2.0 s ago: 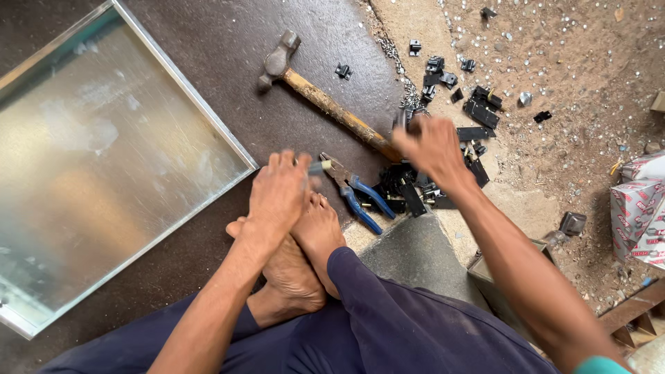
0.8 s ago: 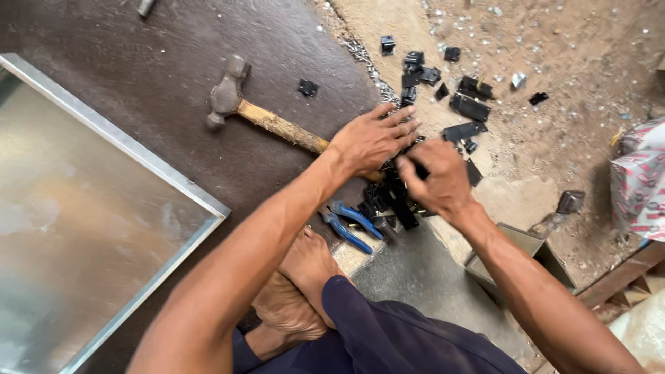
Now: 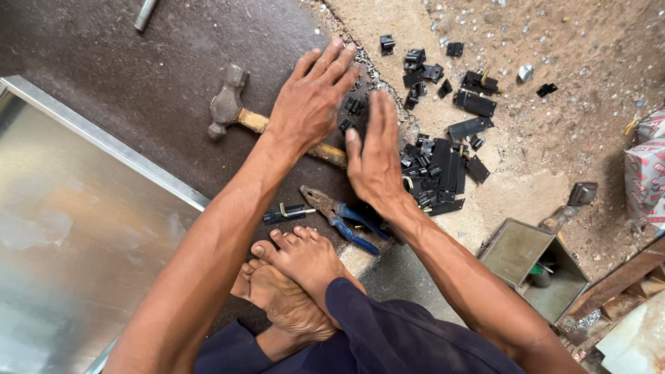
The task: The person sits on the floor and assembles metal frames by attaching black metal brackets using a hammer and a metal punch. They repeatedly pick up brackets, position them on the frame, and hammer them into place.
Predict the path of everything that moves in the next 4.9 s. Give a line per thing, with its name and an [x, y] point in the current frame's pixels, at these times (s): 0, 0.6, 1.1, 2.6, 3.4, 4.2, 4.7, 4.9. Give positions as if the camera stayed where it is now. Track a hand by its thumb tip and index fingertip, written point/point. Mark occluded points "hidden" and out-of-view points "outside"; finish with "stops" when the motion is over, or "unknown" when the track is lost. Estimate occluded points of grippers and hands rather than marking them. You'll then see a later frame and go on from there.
handful of small black brackets: hidden hidden hidden [359, 144] [370, 152] [386, 158] [442, 94] [488, 58]
small black bracket: [311, 85] [320, 84] [310, 89] [305, 89] [316, 96] [348, 138] hidden hidden
heap of small metal rivets: [371, 83] [343, 71] [338, 78] stops
left hand: [330, 93]/[358, 66] [315, 74]/[325, 50] [359, 129]/[356, 110] [337, 115]/[338, 103] [319, 101]/[318, 82] [343, 136]/[345, 131] [362, 78]/[367, 64] unknown
right hand: [351, 132]/[382, 93] [334, 88]/[372, 44] [370, 149]/[406, 111] [363, 146]/[362, 125] [372, 167]/[358, 148] [382, 163]/[383, 157] [456, 67]/[441, 72] [486, 50]/[492, 40]

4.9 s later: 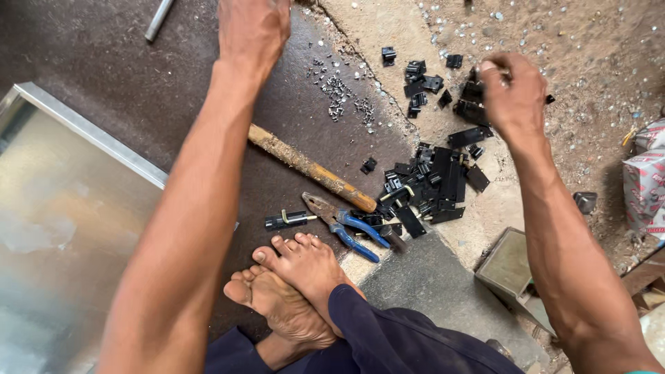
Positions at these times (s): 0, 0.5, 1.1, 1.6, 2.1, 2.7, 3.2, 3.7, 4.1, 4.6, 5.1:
blue-handled pliers: [341, 221] [341, 221] [341, 221] [341, 221] [341, 221] [341, 221] [341, 221] [357, 251] [356, 246] [349, 256] [336, 266]
black spring latch with brass pin: [287, 219] [287, 219] [287, 219] [287, 219] [287, 219] [301, 241] [288, 232] [275, 224] stops
handful of small black brackets: [488, 78] [478, 78] [465, 79] stops
right hand: [487, 70]/[492, 60] [439, 77]/[440, 56] [420, 106]/[431, 96] [428, 91]/[430, 80] [402, 125]/[401, 115] [408, 120]/[407, 116] [392, 236]/[377, 221] [390, 242]/[382, 218] [419, 236]/[407, 225] [415, 221]/[400, 212] [398, 241]/[387, 214]

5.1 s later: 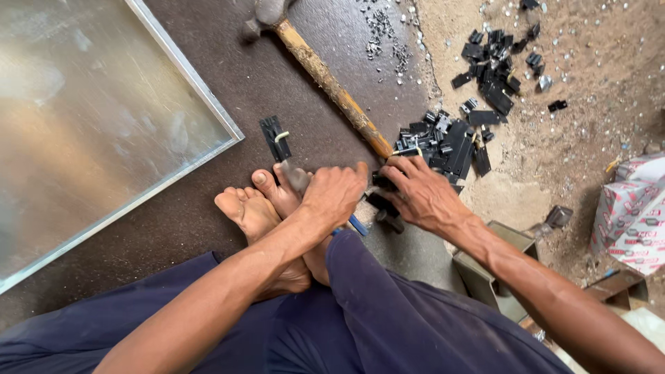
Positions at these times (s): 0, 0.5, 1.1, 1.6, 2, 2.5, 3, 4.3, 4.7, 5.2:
ball-peen hammer with wooden handle: [315, 69] [315, 69] [315, 69] [315, 69] [315, 69] [315, 69] [315, 69] [322, 78] [319, 77] [325, 118]
blue-handled pliers: [323, 206] [329, 193] stops
bunch of small black hinge pieces: [382, 182] [381, 183] [422, 168] [402, 174] [412, 181] [437, 175] [508, 83] [546, 28] stops
heap of small metal rivets: [382, 31] [382, 31] [382, 31] [382, 31] [382, 31] [382, 31] [382, 31] outside [379, 6] outside
left hand: [361, 192]/[356, 171] [351, 197]/[359, 194] [361, 171]/[364, 167] [353, 183]/[368, 157] [363, 185]/[381, 180] [378, 180]/[383, 172] [423, 140]/[430, 120] [303, 49]/outside [306, 25]/[286, 6] [305, 85]/[283, 65]
right hand: [387, 199]/[383, 170] [389, 191]/[382, 169] [418, 156]/[415, 154] [390, 172]/[392, 168] [402, 178]/[399, 163] [421, 173]/[418, 171] [518, 61]/[497, 66] [364, 10]/outside [352, 41]/[400, 2] [321, 25]/outside

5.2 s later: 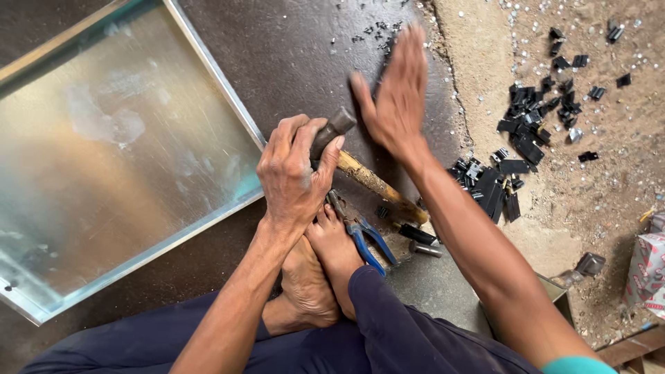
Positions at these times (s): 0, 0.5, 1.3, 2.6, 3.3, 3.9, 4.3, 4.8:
ball-peen hammer with wooden handle: [359, 171] [370, 145] [381, 152] [359, 139] stops
blue-handled pliers: [356, 229] [356, 229] [356, 229] [356, 229] [356, 229] [356, 229] [352, 227] [384, 246]
rectangular sheet-metal frame panel: [120, 156] [120, 156] [120, 156] [120, 156] [120, 156] [120, 156] [105, 179] [65, 177]
black spring latch with brass pin: [319, 186] [319, 186] [319, 186] [319, 186] [316, 204] [366, 168] hidden hidden
short thick steel cylinder punch: [426, 249] [426, 249] [426, 249] [426, 249] [424, 229] [422, 214] [437, 204] [437, 204]
pile of black latch brackets: [483, 189] [483, 189] [454, 174] [455, 137] [422, 134] stops
heap of small metal rivets: [387, 37] [370, 26] stops
left hand: [341, 139]/[322, 121] [353, 94]/[347, 83] [367, 156]/[387, 150] [426, 194]/[454, 181] [304, 201]/[333, 181] [377, 162]/[376, 139] [256, 202]/[225, 198] [213, 210]/[189, 216]
right hand: [353, 79]/[404, 32] [367, 152]/[371, 121] [438, 187]/[476, 166] [476, 182]/[511, 159] [404, 230]/[399, 209] [429, 219]/[425, 216] [357, 248]/[360, 229] [408, 140]/[392, 124]

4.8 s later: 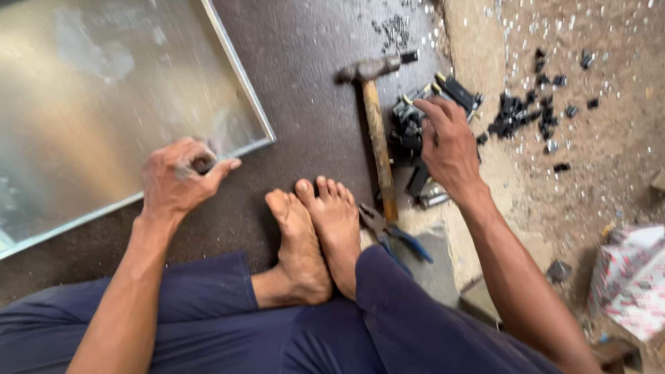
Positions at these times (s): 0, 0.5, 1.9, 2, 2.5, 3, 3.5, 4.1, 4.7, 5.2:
ball-peen hammer with wooden handle: [376, 127] [376, 127] [376, 127] [376, 127] [376, 127] [376, 127] [398, 114] [316, 108] [382, 156] [406, 159]
rectangular sheet-metal frame panel: [104, 99] [79, 137] [79, 137] [79, 137] [79, 137] [118, 134] [126, 120] stops
black latch bracket with brass pin: hidden [430, 109] [237, 102] [241, 99] [248, 96] [258, 85] [255, 83] [258, 88] [253, 88] [248, 89]
thin metal punch: hidden hidden [212, 109] [221, 109] [224, 105] [237, 99] [234, 99] [250, 88] hidden hidden
left hand: [240, 163]/[214, 164] [388, 141]/[381, 122] [229, 100]/[232, 100] [232, 99]/[238, 101] [244, 106]/[238, 97] [256, 98]/[249, 86] [255, 92]/[245, 90] [257, 89]/[249, 91] [259, 69]/[254, 46] unknown
right hand: [430, 132]/[419, 114] [421, 116]/[422, 96] [309, 58]/[303, 57] [284, 73]/[276, 67] [269, 99]/[283, 97] [280, 93]/[294, 89] [388, 145]/[399, 145] [330, 142]/[343, 160] [382, 185]/[387, 204] [407, 196]/[406, 209]

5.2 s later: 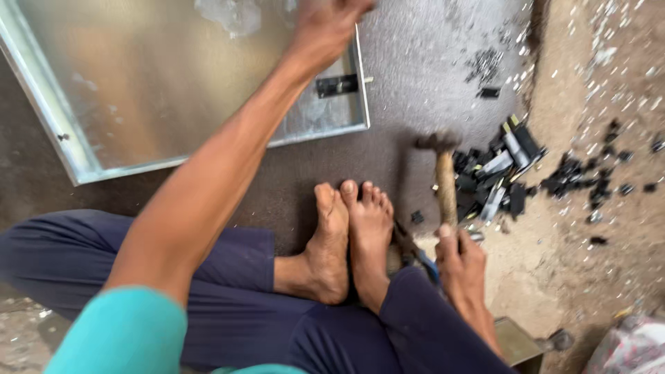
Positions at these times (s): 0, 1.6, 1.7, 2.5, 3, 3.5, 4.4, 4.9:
ball-peen hammer with wooden handle: [446, 192] [501, 164] [512, 161] [457, 98] [422, 173] [411, 133] [435, 199] [450, 197]
black latch bracket with brass pin: [338, 85] [338, 85] [338, 85] [338, 85] [338, 85] [338, 85] [345, 99] [349, 87]
slim steel rod: hidden [404, 119] [435, 80] [435, 80] [435, 80] [435, 80] [435, 80] hidden
short thick steel cylinder punch: [473, 236] [473, 236] [473, 236] [333, 25] [354, 66] [363, 68] [386, 181] [386, 181]
right hand: [442, 228]/[434, 239] [501, 198]/[489, 225] [511, 202]/[495, 226] [459, 143]/[448, 166] [434, 210]/[428, 222] [418, 174]/[415, 197] [453, 188]/[462, 193] [440, 112]/[438, 105]

